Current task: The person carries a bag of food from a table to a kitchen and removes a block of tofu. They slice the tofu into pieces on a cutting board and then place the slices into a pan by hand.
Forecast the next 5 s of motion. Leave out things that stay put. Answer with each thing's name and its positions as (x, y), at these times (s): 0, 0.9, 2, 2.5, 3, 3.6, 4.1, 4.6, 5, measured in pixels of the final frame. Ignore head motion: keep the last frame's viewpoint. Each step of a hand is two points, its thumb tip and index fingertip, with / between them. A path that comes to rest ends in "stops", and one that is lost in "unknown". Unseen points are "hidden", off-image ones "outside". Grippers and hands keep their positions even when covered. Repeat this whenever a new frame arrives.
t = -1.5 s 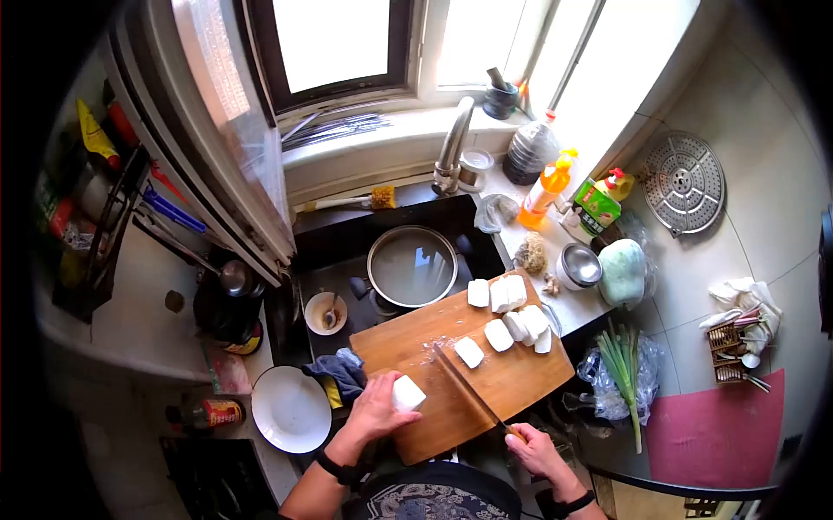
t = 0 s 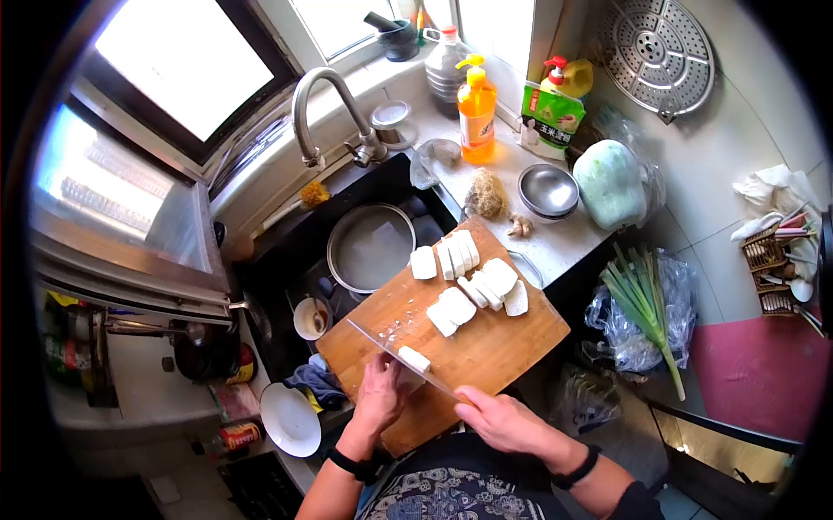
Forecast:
cleaver with wooden handle: (411, 367) (412, 361) (423, 375) (454, 396) (457, 396) (437, 396) (412, 375) (408, 365) (410, 366)
right hand: (462, 411)/(461, 398) (453, 405)/(461, 396) (467, 415)/(473, 407) (508, 442)/(512, 430) (500, 436)/(503, 426) (486, 448)/(489, 430) (458, 421)/(463, 409) (453, 412)/(456, 399) (449, 409)/(457, 402)

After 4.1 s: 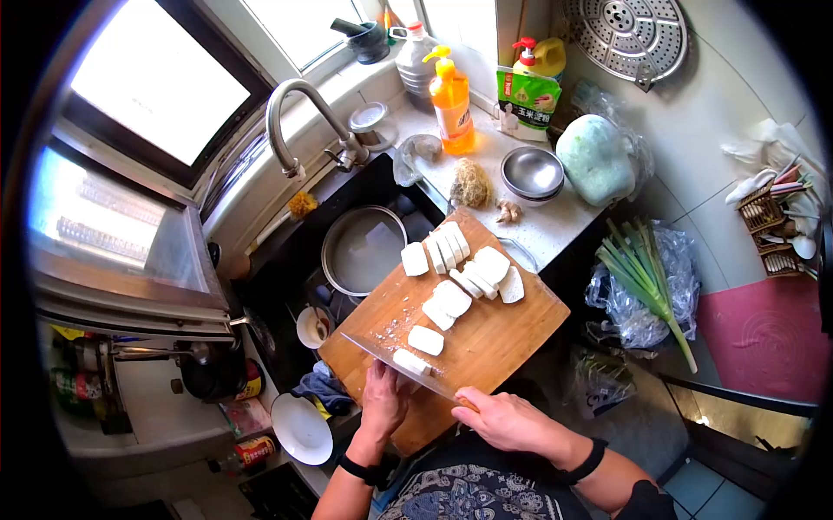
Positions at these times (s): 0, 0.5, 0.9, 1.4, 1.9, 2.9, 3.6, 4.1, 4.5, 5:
cleaver with wooden handle: (409, 372) (406, 363) (408, 364) (389, 353) (414, 379) (397, 375) (409, 379) (390, 363) (403, 370) (409, 390)
left hand: (408, 383)/(402, 355) (404, 385)/(400, 358) (405, 386)/(400, 361) (405, 386)/(400, 364) (404, 389)/(399, 371) (404, 386)/(400, 362) (403, 385)/(402, 375) (404, 385)/(402, 375) (400, 389)/(398, 377) (396, 390)/(395, 380)
right hand: (460, 414)/(465, 402) (455, 406)/(458, 392) (452, 403)/(460, 395) (431, 396)/(440, 387) (472, 428)/(477, 412) (451, 422)/(459, 408) (459, 424)/(464, 410) (436, 405)/(444, 397) (453, 409)/(457, 400) (465, 436)/(468, 421)

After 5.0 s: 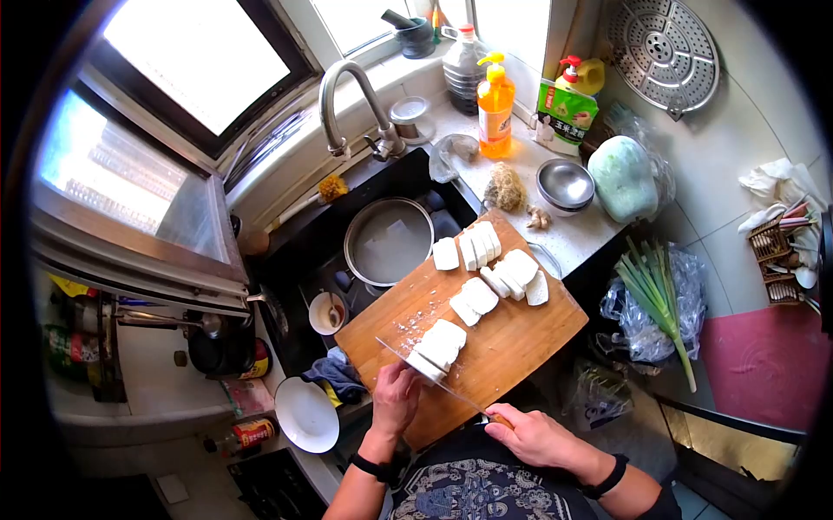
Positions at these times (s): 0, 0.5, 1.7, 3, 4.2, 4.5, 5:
cleaver with wooden handle: (436, 381) (430, 379) (435, 379) (423, 386) (411, 373) (419, 382) (411, 377)
right hand: (490, 429)/(491, 415) (483, 426)/(487, 412) (482, 420)/(489, 413) (491, 432)/(495, 418) (464, 413)/(469, 400) (476, 421)/(482, 410) (462, 413)/(470, 404)

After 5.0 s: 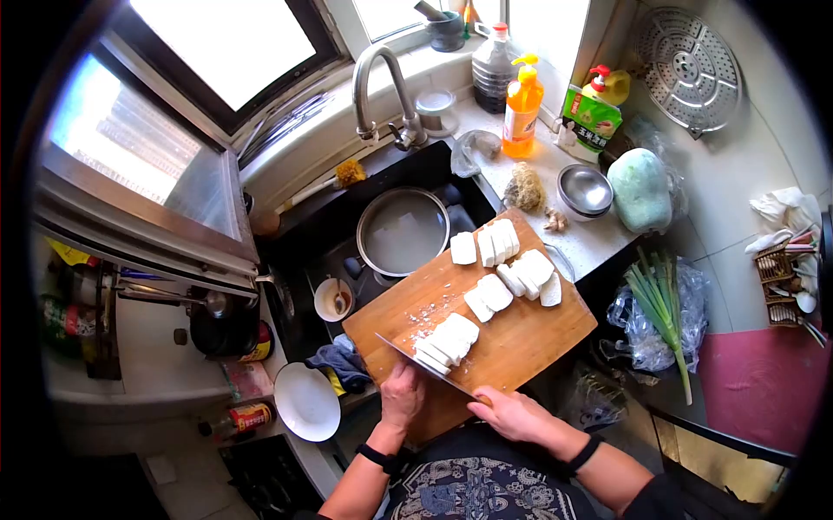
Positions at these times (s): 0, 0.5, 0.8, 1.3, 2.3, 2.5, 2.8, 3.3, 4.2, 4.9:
cleaver with wooden handle: (429, 369) (435, 379) (497, 404) (582, 359) (467, 361) (455, 365) (420, 385) (420, 385) hidden hidden
white tofu block: (442, 347) (442, 349) (442, 351) (439, 353) (420, 343) (421, 343) (420, 343) (403, 350) outside outside
left hand: (420, 376)/(418, 365) (415, 377)/(418, 368) (419, 380)/(414, 374) (416, 390)/(403, 366) (416, 380)/(385, 341) (415, 381)/(385, 345) (415, 380)/(393, 345) (406, 372)/(400, 339) outside outside
right hand: (472, 408)/(479, 400) (476, 414)/(485, 406) (556, 444)/(554, 428) (604, 417)/(611, 396) (541, 374)/(526, 360) (525, 373)/(516, 357) (428, 331)/(439, 303) (405, 366)/(403, 337) outside outside

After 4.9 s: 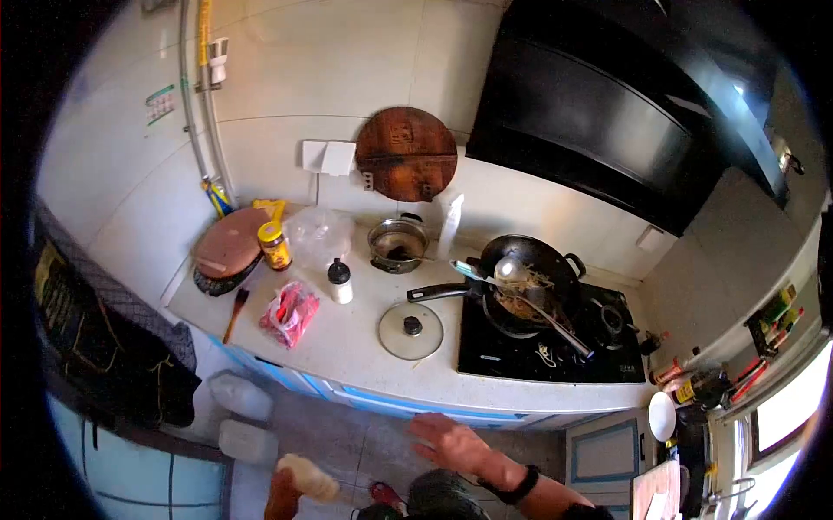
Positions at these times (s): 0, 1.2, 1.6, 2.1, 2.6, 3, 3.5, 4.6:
white tofu block: (307, 477) (181, 292) (193, 322) (193, 331) (179, 286) (194, 262) (204, 271) (190, 284)
copper-colored electric griddle lid: (230, 242) (230, 242) (235, 243) (237, 197) (260, 182) (253, 177) stops
left hand: (299, 477)/(299, 475) (169, 281)/(183, 285) (184, 314)/(195, 315) (187, 331)/(189, 323) (166, 279)/(178, 279) (182, 257)/(198, 262) (195, 262)/(209, 267) (176, 277)/(192, 279)
right hand: (415, 448)/(409, 430) (215, 284)/(227, 278) (217, 275)/(222, 274) (231, 168)/(238, 169) (258, 132)/(269, 136) (196, 264)/(204, 259) (208, 275)/(219, 272) (205, 281)/(212, 285)

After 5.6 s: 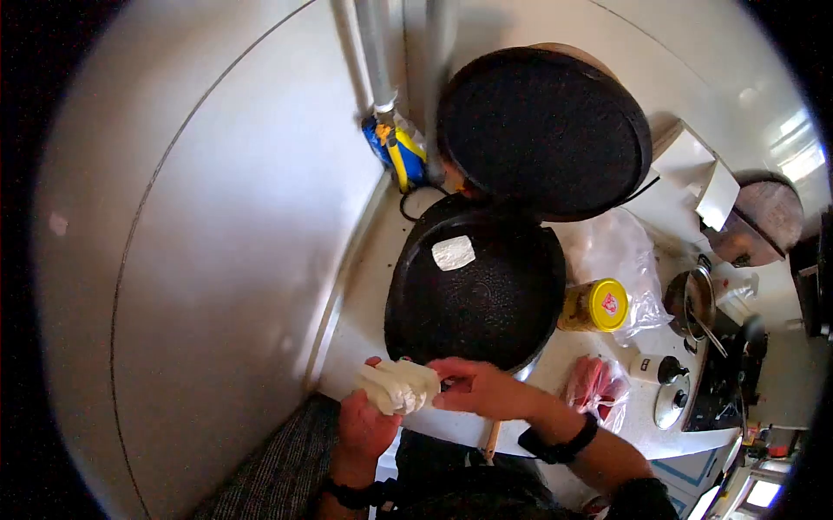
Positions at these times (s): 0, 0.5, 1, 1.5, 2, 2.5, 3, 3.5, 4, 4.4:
white tofu block: (398, 386) (402, 375) (410, 378) (423, 363) (391, 384) (384, 384) (395, 383) (426, 361) (416, 358) (415, 359)
white tofu slice: hidden (507, 268) (510, 254) (510, 254) (510, 254) (509, 252) (494, 237) stops
white tofu slice: hidden hidden hidden (464, 333) (448, 289) (436, 268) stops
left hand: (360, 392)/(376, 358) (369, 380)/(384, 352) (377, 382)/(393, 354) (406, 374)/(403, 344) (372, 390)/(370, 362) (367, 390)/(366, 364) (375, 388)/(375, 358) (409, 366)/(408, 342) (397, 363)/(396, 342) (396, 368)/(395, 345)
right hand: (433, 406)/(421, 371) (520, 270)/(521, 266) (465, 363)/(463, 341) (485, 341)/(485, 332) (451, 309)/(472, 276) (483, 286)/(494, 268) (489, 274)/(492, 254) (448, 368)/(441, 357) (505, 271)/(500, 271) (491, 285)/(505, 271)

